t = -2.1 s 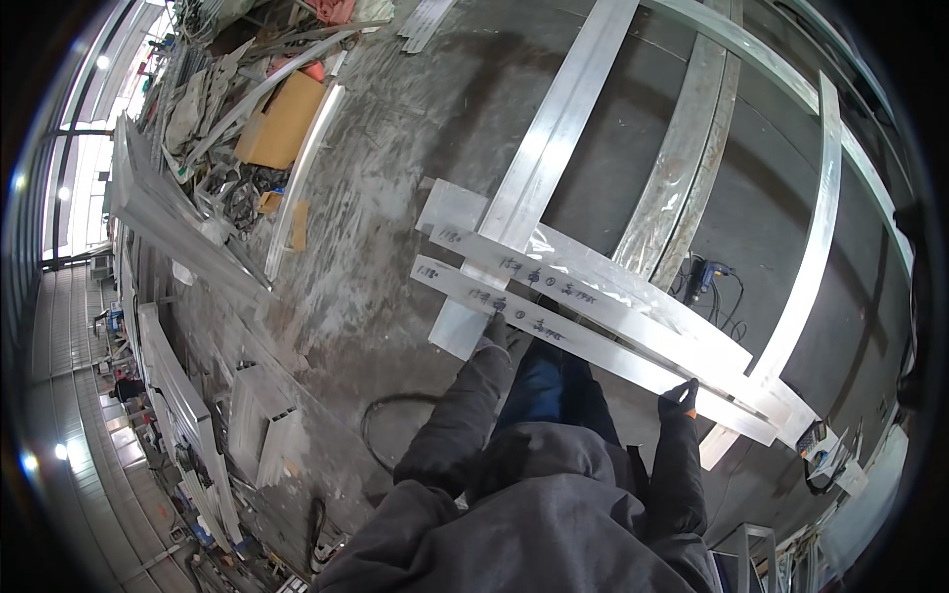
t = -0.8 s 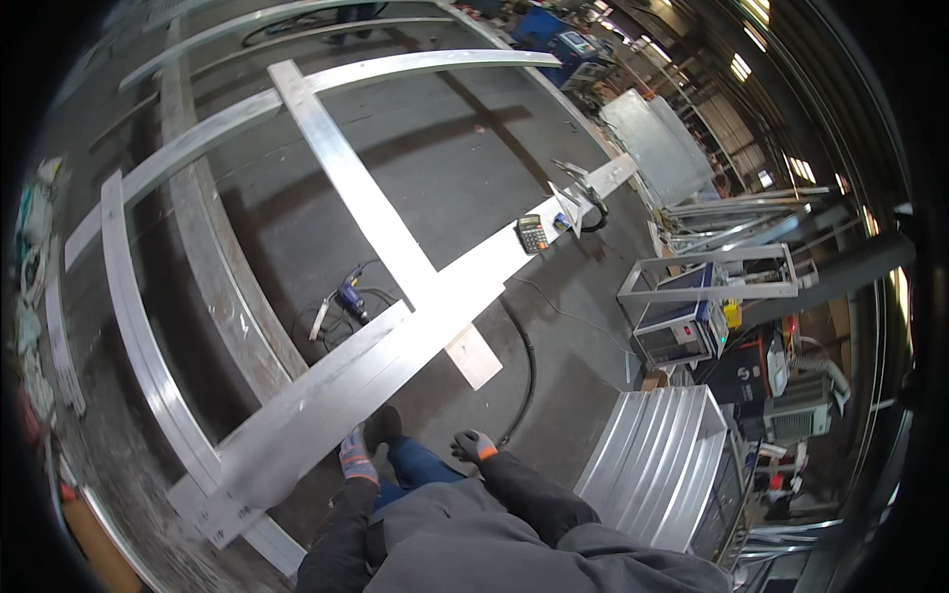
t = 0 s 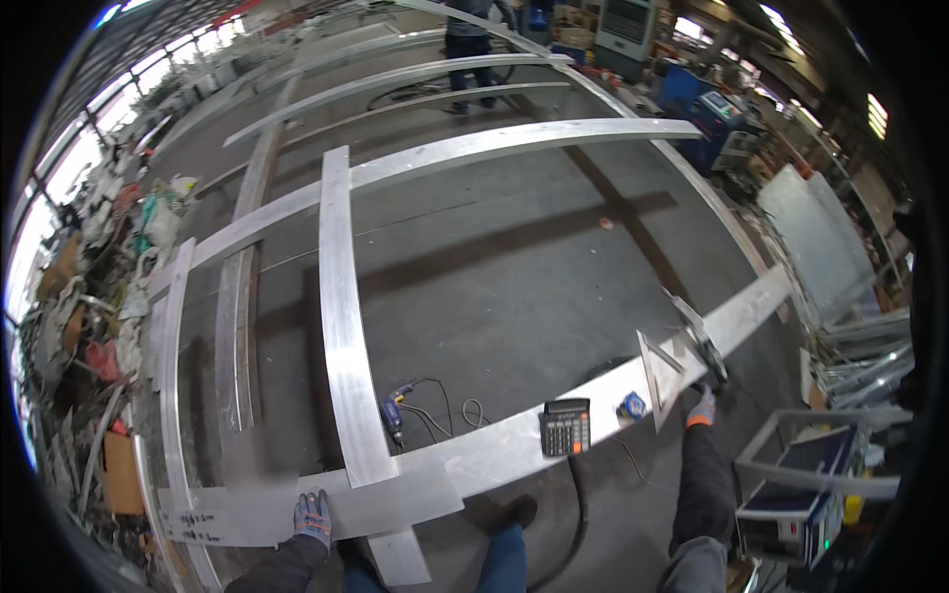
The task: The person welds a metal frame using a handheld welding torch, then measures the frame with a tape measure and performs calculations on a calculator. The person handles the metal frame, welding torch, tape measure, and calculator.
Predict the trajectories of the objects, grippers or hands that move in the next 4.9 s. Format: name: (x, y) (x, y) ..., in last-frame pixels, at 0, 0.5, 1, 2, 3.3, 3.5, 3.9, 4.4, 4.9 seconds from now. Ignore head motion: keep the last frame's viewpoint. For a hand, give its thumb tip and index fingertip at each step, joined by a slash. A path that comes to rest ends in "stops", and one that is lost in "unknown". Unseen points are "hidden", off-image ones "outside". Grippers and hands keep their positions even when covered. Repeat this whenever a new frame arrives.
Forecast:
handheld welding torch: (703, 344) (686, 319) (734, 374) (326, 572) (302, 571) (292, 573) (282, 575) (280, 581) (279, 573)
left hand: (324, 516)/(319, 490) (320, 519)/(308, 498) (331, 511)/(323, 494) (266, 499)/(262, 494) (264, 499)/(261, 497) stops
right hand: (683, 400)/(704, 386) (692, 346)/(702, 333) (714, 407)/(713, 402) outside outside outside outside outside outside

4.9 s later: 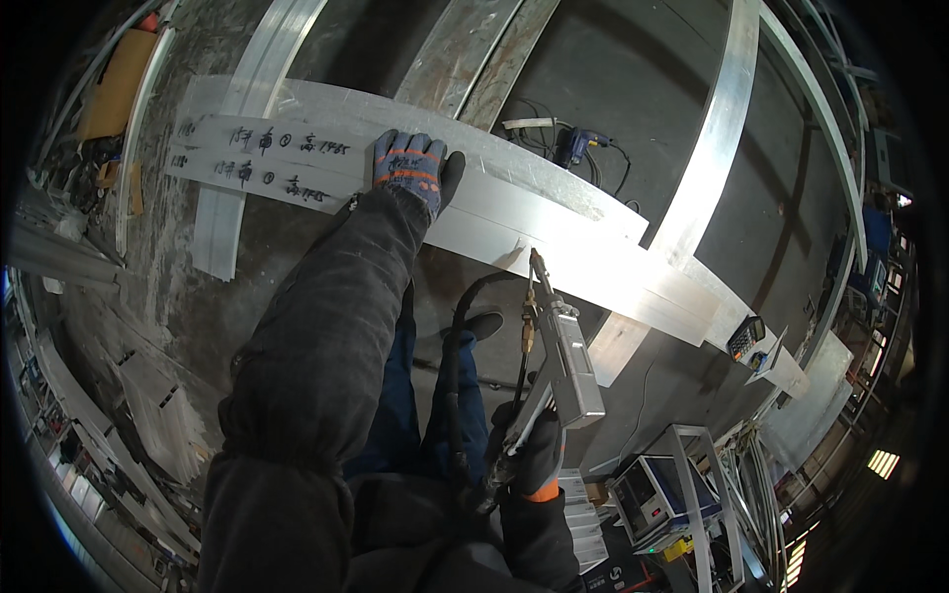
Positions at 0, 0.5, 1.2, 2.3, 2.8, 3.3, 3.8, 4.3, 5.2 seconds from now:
handheld welding torch: (568, 365) (564, 355) (561, 360) (592, 357) (554, 380) (605, 380) (607, 346) (603, 339) (621, 350)
right hand: (552, 419)/(505, 412) (547, 409)/(507, 404) (544, 410)/(509, 415) (590, 408)/(559, 413) (541, 428)/(476, 426) (578, 427)/(562, 421) (629, 390)/(618, 350) (630, 388)/(623, 337) (649, 392)/(638, 348)

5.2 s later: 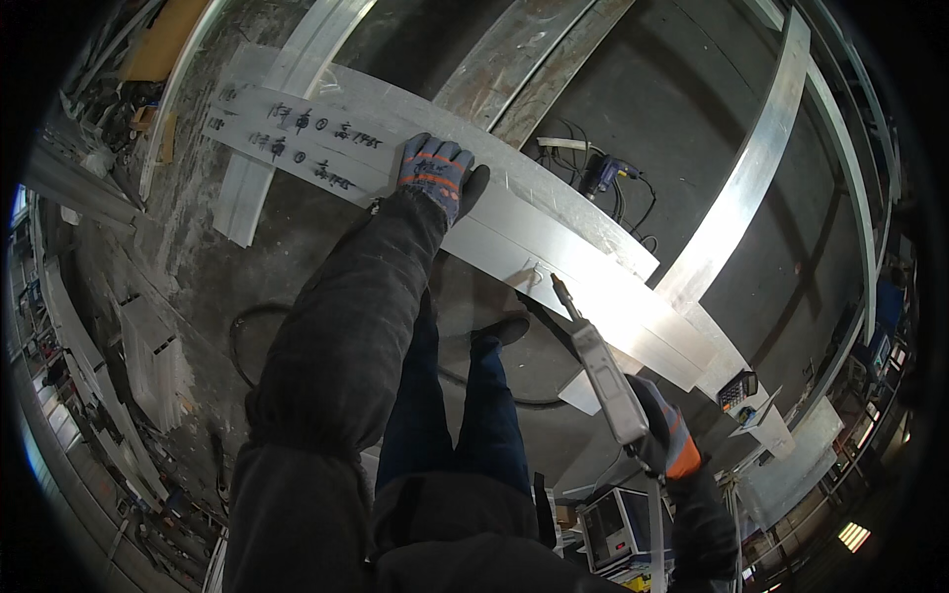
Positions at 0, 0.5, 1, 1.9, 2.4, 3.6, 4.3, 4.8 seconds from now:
handheld welding torch: (608, 382) (593, 399) (596, 405) (588, 393) (589, 394) (601, 399) (598, 394) (612, 405)
left hand: (476, 172)/(467, 160) (479, 176)/(470, 163) (456, 171)/(460, 158) (451, 177)/(461, 157) (458, 172)/(460, 156) (474, 170)/(462, 160) (465, 171)/(460, 158) (459, 173)/(460, 157)
right hand: (627, 428)/(624, 383) (587, 446)/(579, 443) (599, 451)/(603, 411) (597, 443)/(599, 403) (597, 443)/(599, 405) (618, 441)/(626, 390) (623, 433)/(622, 391) (626, 445)/(626, 400)

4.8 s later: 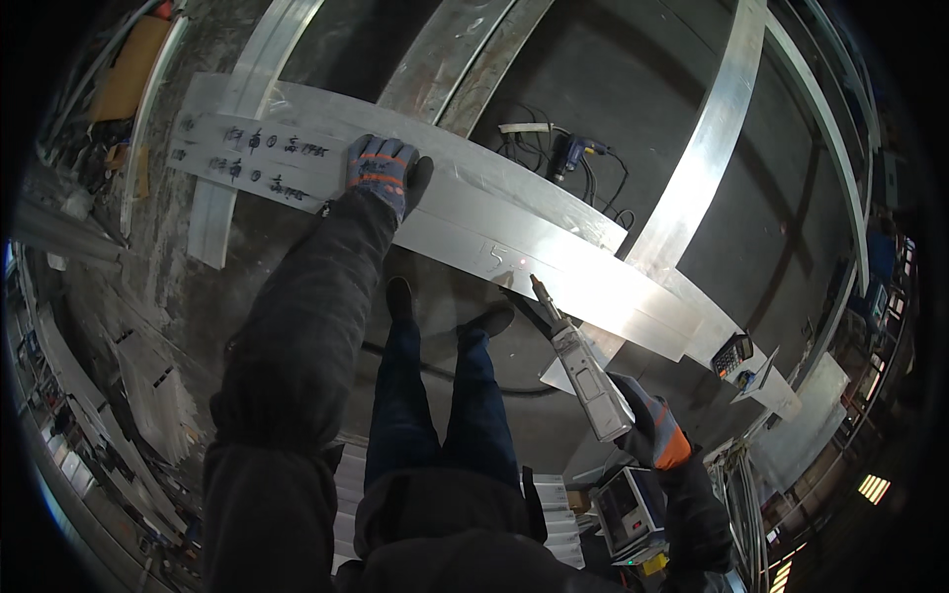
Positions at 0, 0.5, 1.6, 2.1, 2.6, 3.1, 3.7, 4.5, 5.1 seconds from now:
handheld welding torch: (590, 382) (588, 373) (600, 376) (618, 394) (573, 389) (573, 379) (570, 382) (572, 386) (581, 379)
right hand: (611, 423)/(605, 376) (617, 415)/(610, 370) (629, 414)/(623, 371) (631, 429)/(593, 421) (552, 438)/(498, 429) (552, 425)/(509, 402) (555, 424)/(504, 407) (561, 437)/(519, 437) (559, 423)/(533, 432)

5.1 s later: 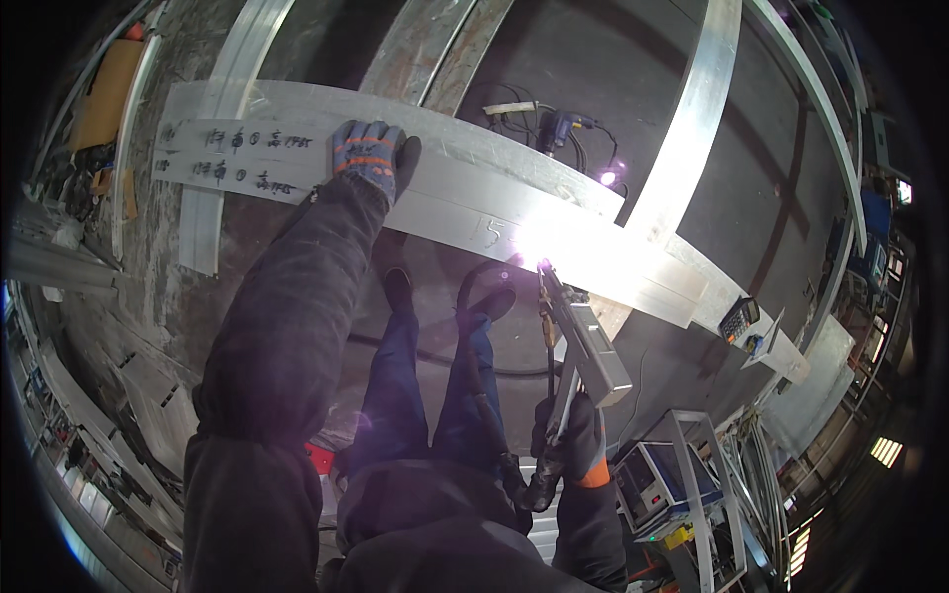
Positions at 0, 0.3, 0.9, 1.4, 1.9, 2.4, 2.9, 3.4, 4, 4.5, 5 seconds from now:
handheld welding torch: (592, 351) (587, 355) (589, 370) (595, 359) (609, 362) (610, 360) (571, 367) (518, 358) (540, 358) (559, 362) (555, 363)
left hand: (400, 149)/(398, 137) (397, 152)/(395, 138) (392, 153)/(399, 135) (395, 153)/(396, 135) (392, 152)/(398, 136) (401, 152)/(395, 139) (363, 159)/(367, 137) (358, 150)/(360, 142) (356, 151)/(357, 138) (354, 159)/(360, 138) (363, 152)/(362, 144)
right hand: (573, 398)/(547, 410) (585, 401)/(545, 398) (568, 421)/(553, 421) (596, 411)/(588, 398) (616, 411)/(613, 377) (620, 399)/(616, 375) (520, 399)/(522, 385) (479, 375)/(486, 365) (510, 390)/(506, 382) (535, 394)/(526, 387) (525, 401)/(519, 395)

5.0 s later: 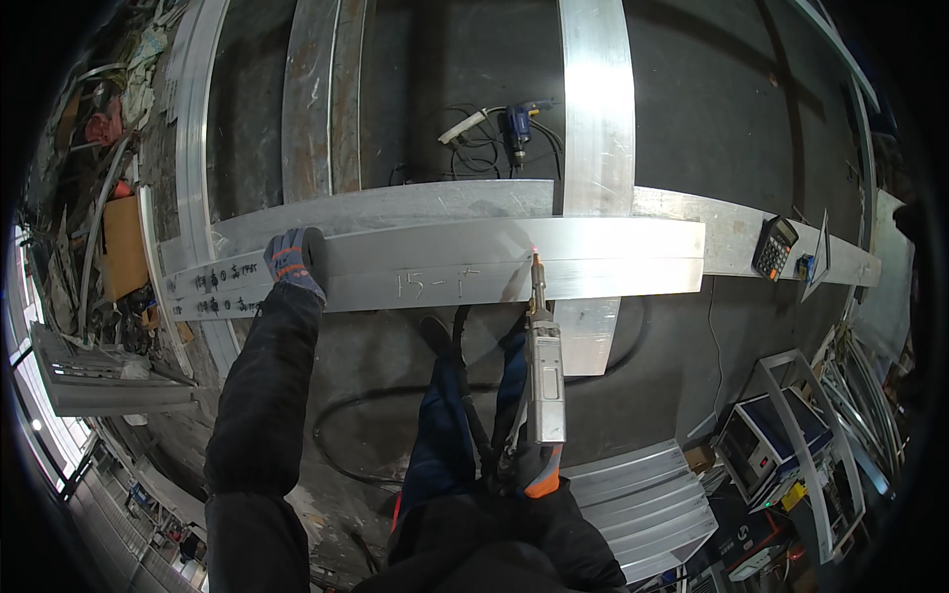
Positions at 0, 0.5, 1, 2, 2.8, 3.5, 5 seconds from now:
handheld welding torch: (546, 381) (578, 386) (562, 377) (566, 361) (577, 363) (584, 367) (553, 380)
left hand: (315, 246)/(313, 239) (318, 247)/(317, 236) (329, 240)/(324, 229) stops
right hand: (518, 429)/(514, 424) (561, 440)/(555, 409) (594, 423)/(574, 377) (619, 400)/(580, 357) (627, 395)/(588, 354) (581, 423)/(568, 435) (542, 432)/(532, 436)

